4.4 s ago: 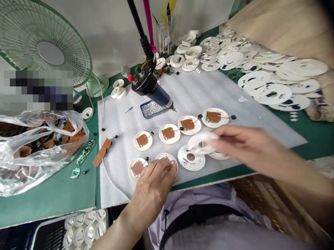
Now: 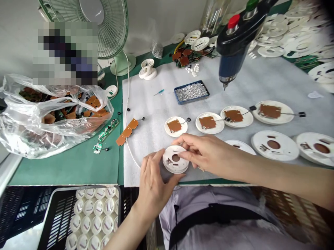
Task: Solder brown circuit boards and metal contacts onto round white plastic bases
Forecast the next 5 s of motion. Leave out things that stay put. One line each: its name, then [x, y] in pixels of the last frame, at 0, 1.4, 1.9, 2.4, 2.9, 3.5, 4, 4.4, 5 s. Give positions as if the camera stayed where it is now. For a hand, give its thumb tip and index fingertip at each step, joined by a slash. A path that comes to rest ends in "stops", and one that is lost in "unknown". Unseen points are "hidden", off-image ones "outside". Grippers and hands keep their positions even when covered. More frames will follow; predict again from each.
white round cover with centre hole: hidden outside outside outside outside outside outside outside [280, 117]
white round base with brown circuit board: [272, 112] hidden [281, 102] [294, 101] [275, 121] [273, 115] [273, 115] [280, 114] hidden
left hand: [182, 172]/[166, 152] [300, 102]/[330, 92] [294, 101]/[312, 89] [315, 107]/[330, 101] [300, 111]/[300, 113] [284, 126]/[301, 120] [286, 127]/[299, 121] [293, 122]/[302, 98] [284, 120]/[283, 124]
right hand: [180, 153]/[173, 150] outside outside outside unknown

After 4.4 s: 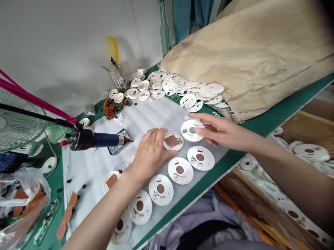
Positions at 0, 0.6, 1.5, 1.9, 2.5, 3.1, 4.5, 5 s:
white round cover with centre hole: [193, 130] [176, 141] stops
white round cover with centre hole: hidden hidden [205, 92] [206, 126] [200, 129] [200, 130] [183, 143] [179, 152]
white round base with brown circuit board: [148, 148] [148, 148] [153, 146] [155, 144] [157, 145] [158, 153] [153, 154] [153, 154]
white round base with brown circuit board: [131, 162] [131, 162] hidden hidden hidden hidden [135, 163] [138, 175]
left hand: [176, 149]/[171, 133] [173, 148]/[176, 149] [154, 150]/[159, 137] [153, 149]/[158, 138] [155, 150]/[160, 140] [157, 164]/[156, 146] [135, 170]/[139, 161] [139, 167]/[144, 165]
right hand: [191, 130]/[185, 118] [187, 136]/[178, 137] [202, 100]/[203, 92] [203, 127]/[203, 120] [199, 131]/[199, 123] [198, 131]/[199, 123] [182, 145]/[180, 133] [175, 154]/[184, 150]

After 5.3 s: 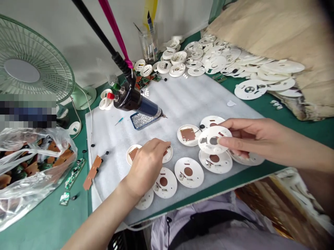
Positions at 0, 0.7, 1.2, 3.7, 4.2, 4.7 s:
white round cover with centre hole: [212, 139] [182, 143] [165, 145] stops
white round base with brown circuit board: [134, 154] [134, 154] [134, 154] [134, 151] [147, 158] [143, 156]
left hand: [163, 147]/[170, 143] [163, 161]/[169, 151] [168, 157]/[159, 131] [136, 156]/[136, 148] [147, 149]/[147, 149] [136, 171]/[149, 158]

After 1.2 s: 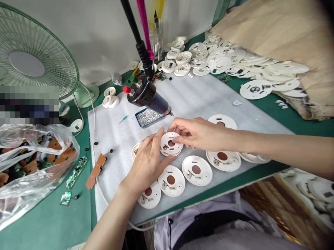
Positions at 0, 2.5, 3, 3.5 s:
white round base with brown circuit board: [137, 151] [139, 150] [152, 157] [148, 155]
left hand: [175, 156]/[166, 129] [142, 154]/[142, 146] [152, 148]/[153, 148] [141, 170]/[155, 157]

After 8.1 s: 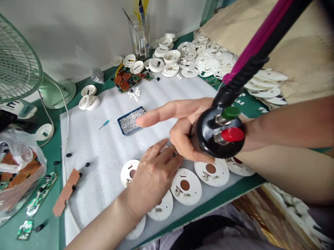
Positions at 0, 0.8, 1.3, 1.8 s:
hanging blue and black electric screwdriver: [214, 133] [231, 82] [205, 68] hidden
white round base with brown circuit board: [168, 146] [183, 133] stops
left hand: [177, 160]/[183, 158] [183, 140]/[192, 126] [180, 141]/[190, 126] [180, 141]/[189, 130]
right hand: [169, 105]/[147, 134] [192, 71]/[199, 85] [178, 73]/[171, 80] unknown

